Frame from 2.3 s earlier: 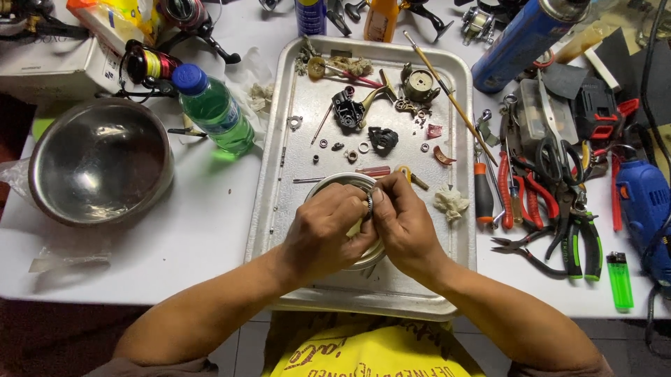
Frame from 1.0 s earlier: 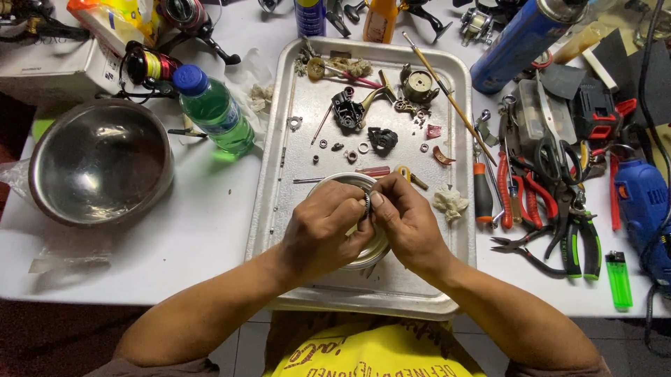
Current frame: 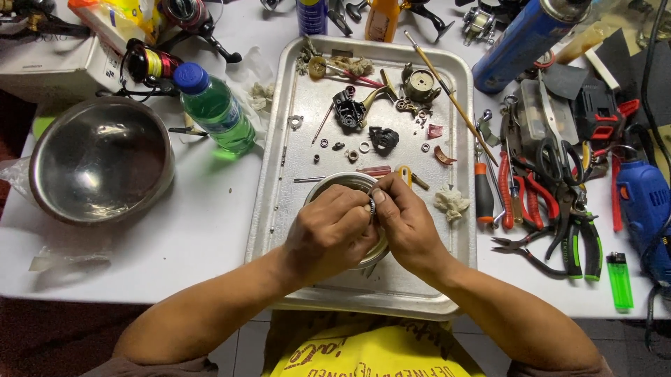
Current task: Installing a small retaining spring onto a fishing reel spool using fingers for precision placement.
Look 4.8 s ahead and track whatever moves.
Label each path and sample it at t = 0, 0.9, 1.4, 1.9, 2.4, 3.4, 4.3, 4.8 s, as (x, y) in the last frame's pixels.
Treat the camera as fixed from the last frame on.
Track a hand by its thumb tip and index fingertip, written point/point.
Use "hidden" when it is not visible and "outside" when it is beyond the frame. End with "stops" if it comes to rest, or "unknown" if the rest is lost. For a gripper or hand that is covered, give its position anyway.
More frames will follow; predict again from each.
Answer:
right hand: (381, 194)/(369, 198) (381, 191)/(368, 200) (379, 202)/(371, 199) (377, 205)/(369, 201) stops

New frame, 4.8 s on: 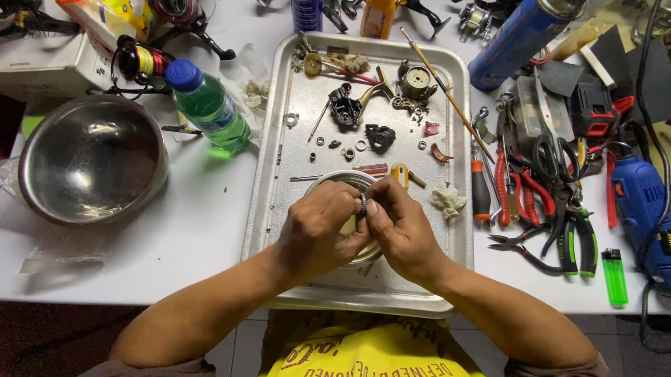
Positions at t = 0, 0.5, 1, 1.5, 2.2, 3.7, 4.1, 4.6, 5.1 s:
right hand: (372, 204)/(361, 203) (378, 196)/(364, 202) (377, 197)/(362, 199) (384, 182)/(373, 192) (375, 200)/(367, 198) (377, 197)/(363, 200) (374, 200)/(364, 202) (375, 202)/(364, 200) (381, 189)/(370, 202)

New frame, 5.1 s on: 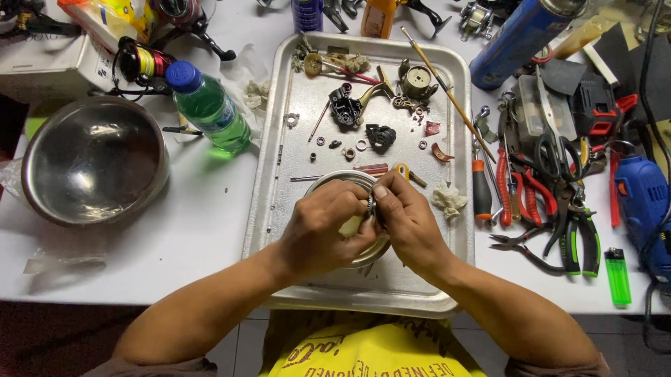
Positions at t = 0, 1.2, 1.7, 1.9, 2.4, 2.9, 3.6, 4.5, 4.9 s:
left hand: (375, 215)/(367, 216) (369, 221)/(370, 204) (367, 214)/(373, 196) (367, 211)/(373, 188) (370, 213)/(368, 185) (375, 220)/(370, 195) (377, 222)/(373, 201) stops
right hand: (382, 190)/(370, 203) (386, 213)/(383, 204) (390, 202)/(386, 194) (394, 195)/(390, 189) (384, 205)/(384, 194) (379, 208)/(379, 199) (376, 211)/(374, 191) stops

